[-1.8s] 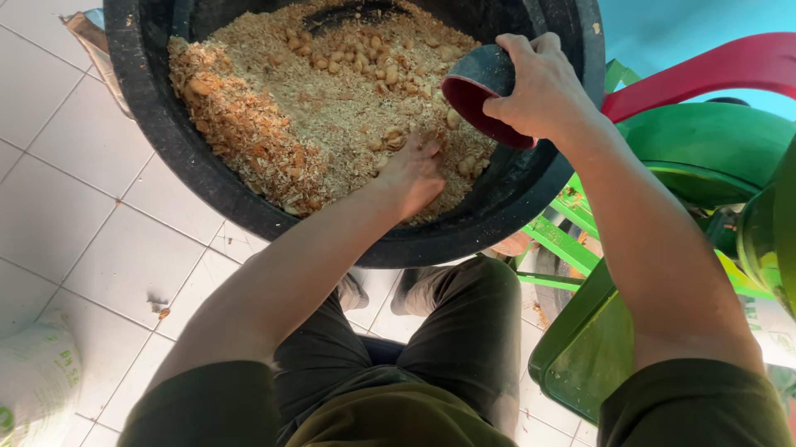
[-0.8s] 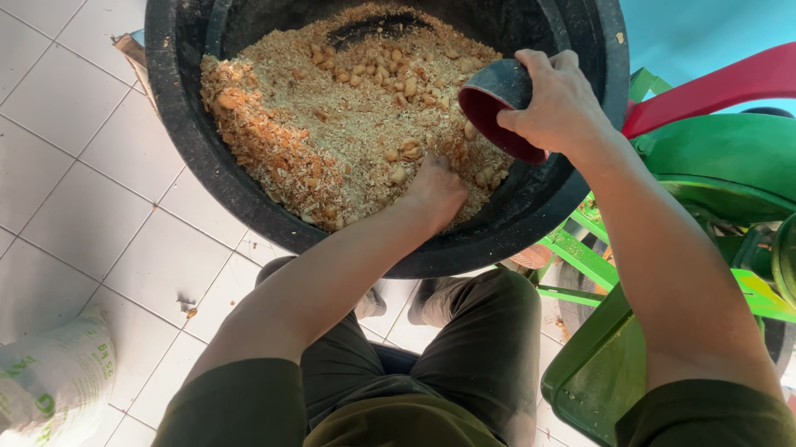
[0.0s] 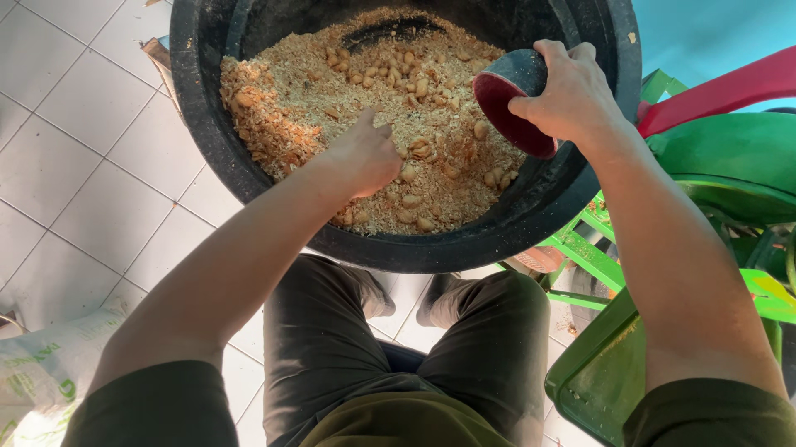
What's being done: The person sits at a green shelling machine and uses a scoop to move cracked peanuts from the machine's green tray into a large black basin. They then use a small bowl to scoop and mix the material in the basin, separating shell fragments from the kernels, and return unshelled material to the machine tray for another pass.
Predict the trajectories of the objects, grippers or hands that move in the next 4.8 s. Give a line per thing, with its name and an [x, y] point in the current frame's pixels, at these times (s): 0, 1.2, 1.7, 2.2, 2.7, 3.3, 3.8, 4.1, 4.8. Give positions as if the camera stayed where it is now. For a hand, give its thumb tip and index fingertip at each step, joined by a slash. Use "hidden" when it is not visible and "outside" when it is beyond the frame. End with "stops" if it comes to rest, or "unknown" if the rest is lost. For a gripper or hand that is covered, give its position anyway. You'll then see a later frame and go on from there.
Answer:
small black bowl with red interior: [514, 99] [506, 93] [460, 38] [465, 48] [463, 50] [340, 26] [351, 87] [422, 77] [301, 68]
left hand: [370, 183]/[371, 170] [238, 142]/[239, 137] [115, 299]/[99, 291] [410, 115]/[401, 117] [405, 110]/[400, 106] [84, 284]/[67, 297] [140, 231]/[123, 220] [283, 196]/[217, 187] [292, 204]/[224, 188]
right hand: [516, 109]/[543, 39] [510, 105]/[536, 32] [472, 78]/[473, 5] [471, 82]/[477, 14] [472, 85]/[478, 16] [351, 58]/outside [383, 105]/[335, 68] [457, 95]/[400, 67] [323, 88]/[282, 45]

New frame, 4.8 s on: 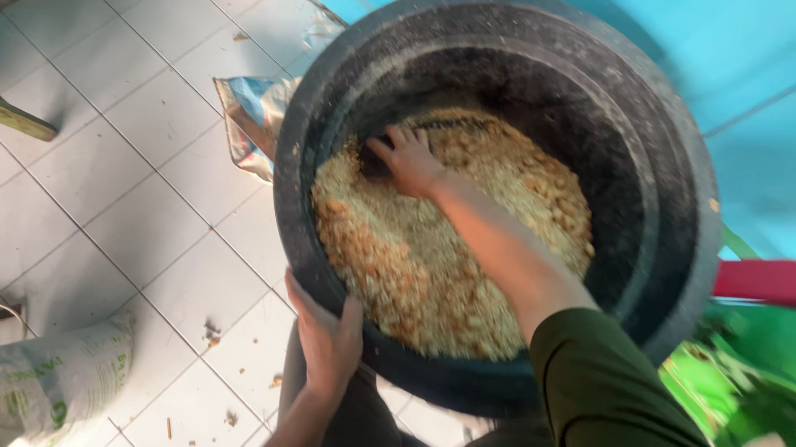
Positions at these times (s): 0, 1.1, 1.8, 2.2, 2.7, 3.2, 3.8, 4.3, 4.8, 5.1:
small black bowl with red interior: [378, 156] [556, 150] [512, 125] [509, 115] [409, 184] [573, 196] [452, 137] [549, 141] [415, 149] [527, 157]
left hand: [352, 301]/[289, 270] [345, 208]/[297, 167] [337, 213]/[300, 172] [334, 213]/[300, 173] [328, 213]/[298, 172] [330, 215]/[301, 174] [327, 213]/[300, 172] [327, 216]/[302, 177] [324, 216]/[302, 177] [331, 220]/[310, 178]
right hand: [394, 178]/[366, 134] [532, 175]/[566, 128] [500, 155]/[518, 107] [480, 133]/[510, 91] [423, 215]/[405, 166] [552, 212]/[588, 180] [444, 157]/[466, 109] [525, 149]/[566, 113] [420, 174]/[398, 132] [526, 190]/[527, 139]

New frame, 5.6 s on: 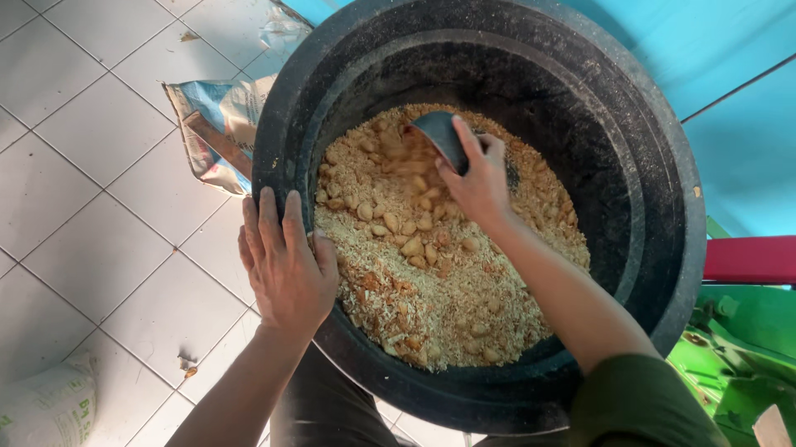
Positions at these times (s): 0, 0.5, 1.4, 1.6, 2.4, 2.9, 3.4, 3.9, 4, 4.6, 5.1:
small black bowl with red interior: [443, 140] [418, 100] [520, 196] [527, 208] outside outside outside outside outside outside outside
left hand: [317, 235]/[288, 193] [318, 236]/[290, 193] [318, 223]/[294, 181] [319, 221]/[297, 179] [527, 397]/[535, 350] outside outside [540, 309]/[553, 309] [519, 272]/[525, 274] [532, 268]/[534, 268] [493, 291]/[497, 293]
right hand: [442, 168]/[460, 118] [427, 124]/[427, 68] [550, 191]/[541, 179] [568, 206]/[544, 199] outside outside outside outside outside outside outside

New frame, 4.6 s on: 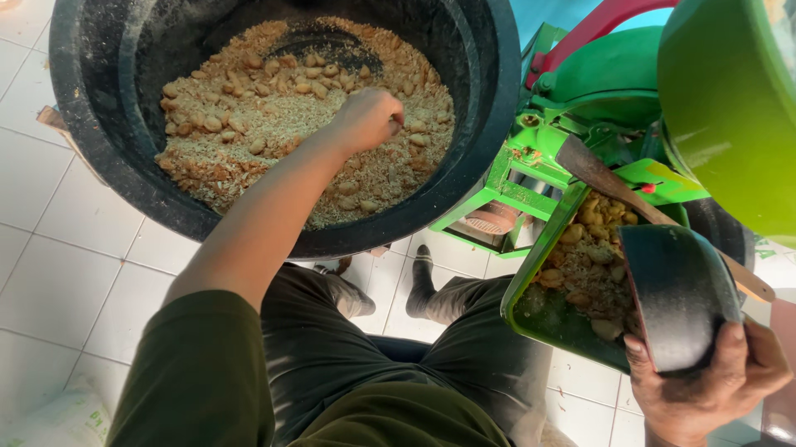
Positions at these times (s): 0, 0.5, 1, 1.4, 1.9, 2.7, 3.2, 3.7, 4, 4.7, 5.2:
small black bowl with red interior: [679, 297] [684, 295] [686, 296] [688, 292] [689, 291] [674, 266] [669, 266] [665, 262] [673, 265] [521, 154] [380, 38]
left hand: [398, 126]/[400, 125] [377, 163]/[384, 166] [399, 158]/[403, 161] [398, 130]/[396, 140] [340, 132]/[360, 129] [238, 126]/[232, 115] [224, 127]/[216, 120] [215, 114]/[218, 91] [170, 131]/[168, 116] [90, 250]/[65, 231] [205, 151]/[166, 125]
right hand: [628, 337]/[736, 334] [637, 339]/[745, 334] [637, 333]/[751, 330] [640, 329]/[753, 330] [641, 324]/[752, 323] [652, 293]/[689, 294] [651, 296]/[666, 307] [644, 299]/[661, 309] [640, 307]/[670, 307] [513, 215]/[541, 140] [395, 58]/[346, 43]

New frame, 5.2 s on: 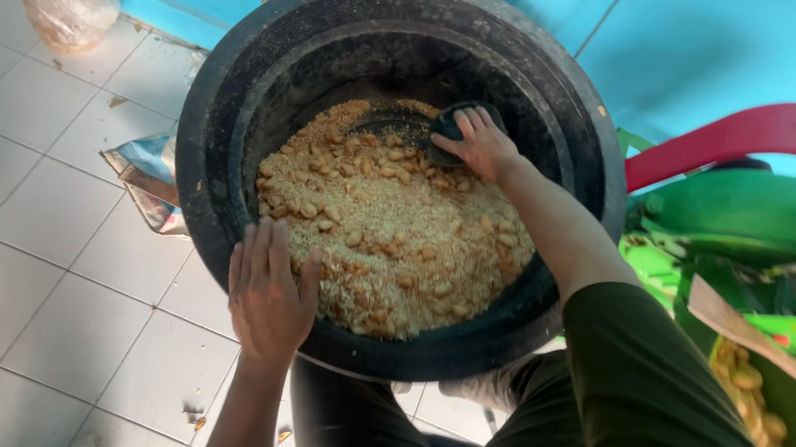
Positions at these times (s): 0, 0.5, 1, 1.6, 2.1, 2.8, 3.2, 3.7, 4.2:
small black bowl with red interior: [464, 132] [461, 165] [413, 133] [465, 179] [449, 119] [409, 151] [408, 107] [367, 180] [471, 118]
left hand: [316, 250]/[281, 221] [319, 256]/[298, 243] [313, 256]/[298, 245] [312, 256]/[304, 247] [310, 259]/[304, 248] [319, 241]/[317, 230] [304, 192]/[301, 160] [275, 181]/[282, 154] [273, 185]/[282, 160]
right hand: [475, 151]/[430, 132] [457, 181]/[456, 147] [415, 149]/[416, 114] [457, 197]/[456, 159] [458, 128]/[455, 80] [439, 161]/[410, 121] [407, 121]/[402, 72] [394, 200]/[343, 180] [483, 148]/[456, 100]

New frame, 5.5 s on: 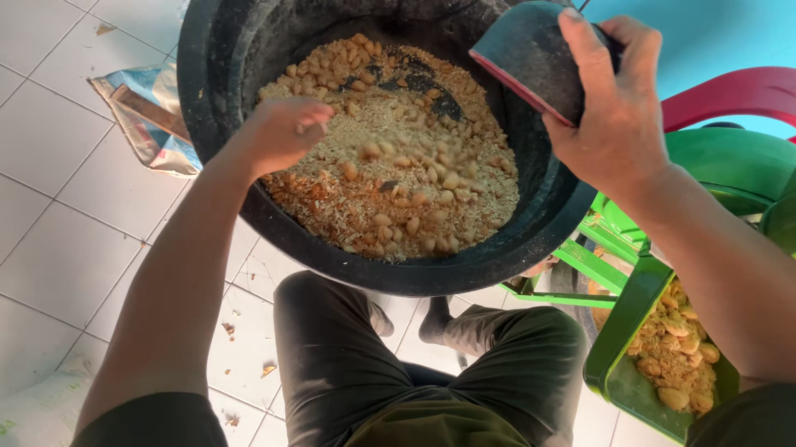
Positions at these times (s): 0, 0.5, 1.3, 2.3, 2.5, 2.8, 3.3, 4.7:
small black bowl with red interior: [545, 62] [565, 116] [457, 84] [352, 23] [308, 49] [279, 88] [357, 127] [455, 115]
left hand: [326, 122]/[336, 105] [379, 192]/[383, 185] [98, 273]/[77, 266] [274, 180]/[266, 143] [273, 180]/[267, 141] [269, 176]/[265, 134] [268, 178]/[266, 141] [270, 168]/[273, 141]
right hand: [551, 107]/[573, 27] [571, 156]/[591, 70] [460, 113]/[458, 57] [355, 50]/outside [321, 67]/[302, 17] [302, 102]/[253, 71] [385, 155]/[325, 148] [465, 107]/[448, 66]

